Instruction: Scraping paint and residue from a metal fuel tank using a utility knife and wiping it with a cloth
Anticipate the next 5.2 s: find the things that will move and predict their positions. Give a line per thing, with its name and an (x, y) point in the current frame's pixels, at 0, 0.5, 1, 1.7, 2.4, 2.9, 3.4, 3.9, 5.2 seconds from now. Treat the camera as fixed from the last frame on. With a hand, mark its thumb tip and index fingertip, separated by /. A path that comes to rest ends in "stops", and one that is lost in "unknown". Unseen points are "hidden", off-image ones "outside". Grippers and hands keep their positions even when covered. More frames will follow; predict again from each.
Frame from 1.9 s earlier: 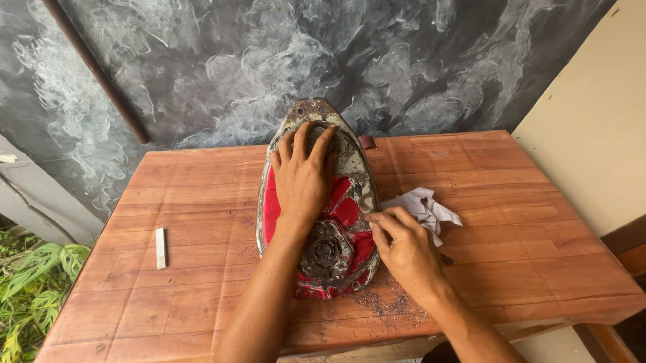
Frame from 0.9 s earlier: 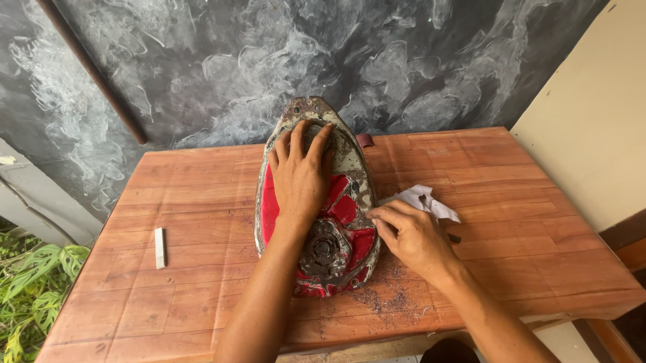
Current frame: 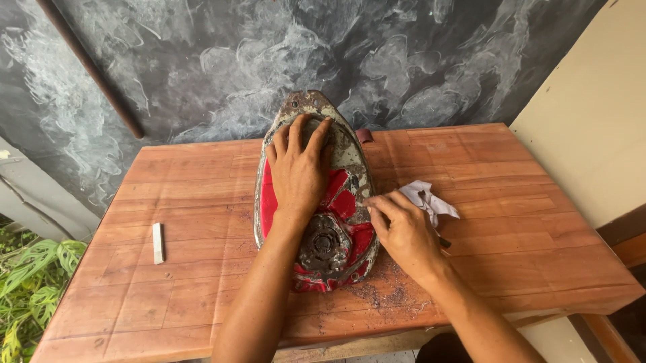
orange utility knife: (404, 224) (408, 217) (409, 212) (408, 219) (405, 219) (407, 222) (406, 222) (403, 223) (405, 219)
right hand: (374, 214)/(367, 208) (376, 210)/(367, 203) (373, 212)/(367, 207) (374, 208)/(367, 203) (371, 210)/(365, 204) (374, 226)/(370, 223) (372, 219)/(366, 216) (374, 221)/(367, 213) (376, 217)/(369, 212)

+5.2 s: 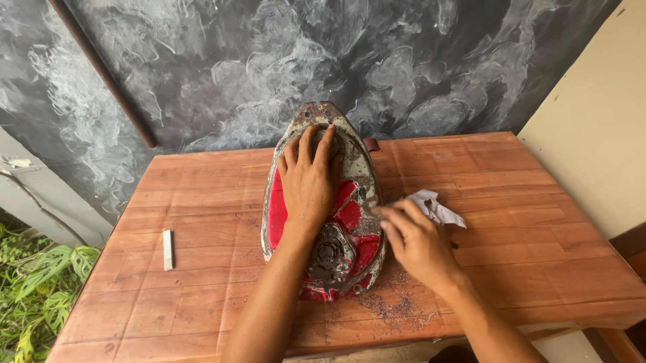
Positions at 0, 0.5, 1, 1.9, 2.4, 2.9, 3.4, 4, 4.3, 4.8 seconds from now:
orange utility knife: (412, 228) (410, 202) (410, 195) (414, 212) (412, 228) (414, 233) (415, 226) (414, 230) (414, 236) (414, 228)
right hand: (382, 226)/(375, 220) (369, 198)/(367, 195) (370, 200)/(366, 198) (374, 213)/(369, 208) (375, 215)/(371, 210) (378, 217)/(374, 211) (376, 219)/(371, 215) stops

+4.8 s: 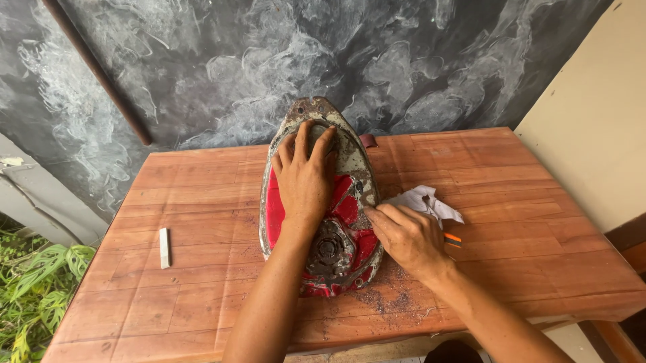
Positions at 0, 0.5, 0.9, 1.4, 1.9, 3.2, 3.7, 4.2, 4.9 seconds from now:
orange utility knife: (411, 224) (410, 233) (410, 230) (412, 232) (410, 235) (407, 235) (406, 235) (405, 238) (408, 231)
right hand: (373, 219)/(369, 215) (373, 227)/(369, 223) (372, 225)/(369, 222) (375, 222)/(372, 218) (376, 225)/(372, 220) (372, 230)/(368, 225) (367, 230)/(361, 226) (368, 235)/(364, 232) (370, 224)/(367, 219)

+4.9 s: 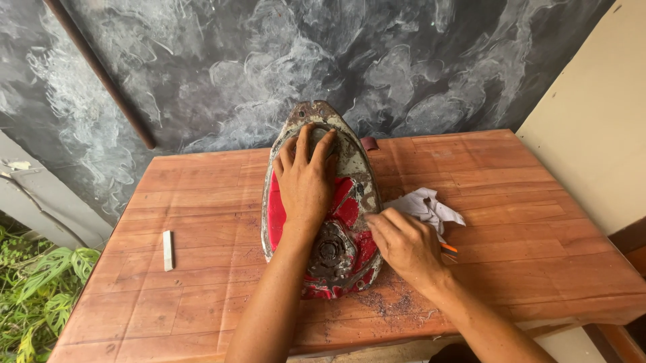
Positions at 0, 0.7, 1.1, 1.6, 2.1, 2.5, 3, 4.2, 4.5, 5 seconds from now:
orange utility knife: (409, 233) (411, 220) (409, 227) (406, 234) (405, 240) (406, 228) (407, 235) (407, 235) (405, 229) (404, 219)
right hand: (371, 226)/(368, 222) (385, 232)/(373, 221) (379, 232)/(372, 229) (376, 233)/(370, 229) (375, 231)/(370, 227) (376, 223)/(371, 221) (374, 232)/(370, 230) (376, 229)/(371, 229) (375, 218)/(369, 217) (375, 214)/(369, 214)

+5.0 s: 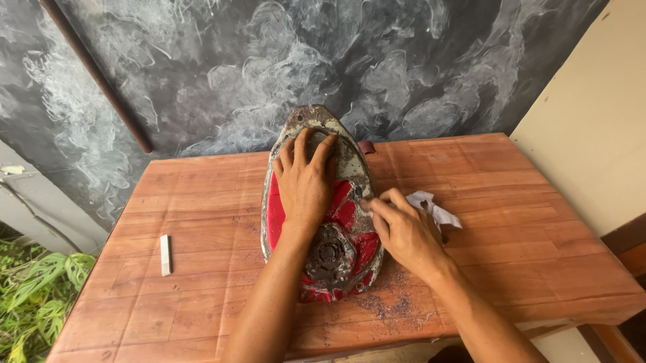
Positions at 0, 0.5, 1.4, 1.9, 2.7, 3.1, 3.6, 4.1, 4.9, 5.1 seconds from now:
orange utility knife: (403, 221) (411, 224) (409, 224) (410, 215) (410, 226) (409, 228) (411, 230) (408, 227) (420, 250) (423, 267)
left hand: (335, 160)/(333, 139) (334, 161)/(324, 128) stops
right hand: (374, 216)/(368, 217) (380, 225)/(374, 223) (377, 219)/(371, 219) (377, 216)/(370, 216) (375, 225)/(370, 228) (375, 228)/(368, 228) (376, 234)/(370, 236) (375, 230)/(368, 226) (399, 251)/(396, 242) (413, 226)/(418, 195)

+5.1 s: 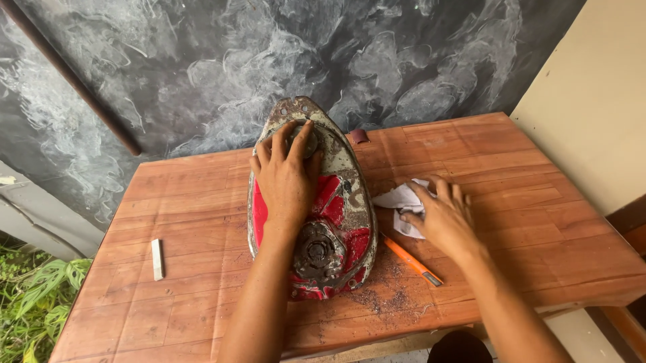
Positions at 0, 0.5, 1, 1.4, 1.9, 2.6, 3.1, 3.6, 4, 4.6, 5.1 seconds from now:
orange utility knife: (409, 258) (409, 258) (409, 258) (409, 258) (409, 258) (409, 258) (411, 217) (373, 196) (376, 196) (379, 201) (376, 204)
white cloth: (410, 204) (327, 191) (382, 262) (339, 239) (407, 229) (422, 212) (430, 196) stops
right hand: (407, 218)/(410, 184) (335, 194)/(325, 190) (383, 258)/(377, 271) (350, 249)/(338, 255) (415, 209)/(409, 207) (435, 208)/(427, 194) (407, 214)/(401, 204) (346, 192)/(341, 185) (351, 192)/(348, 186) stops

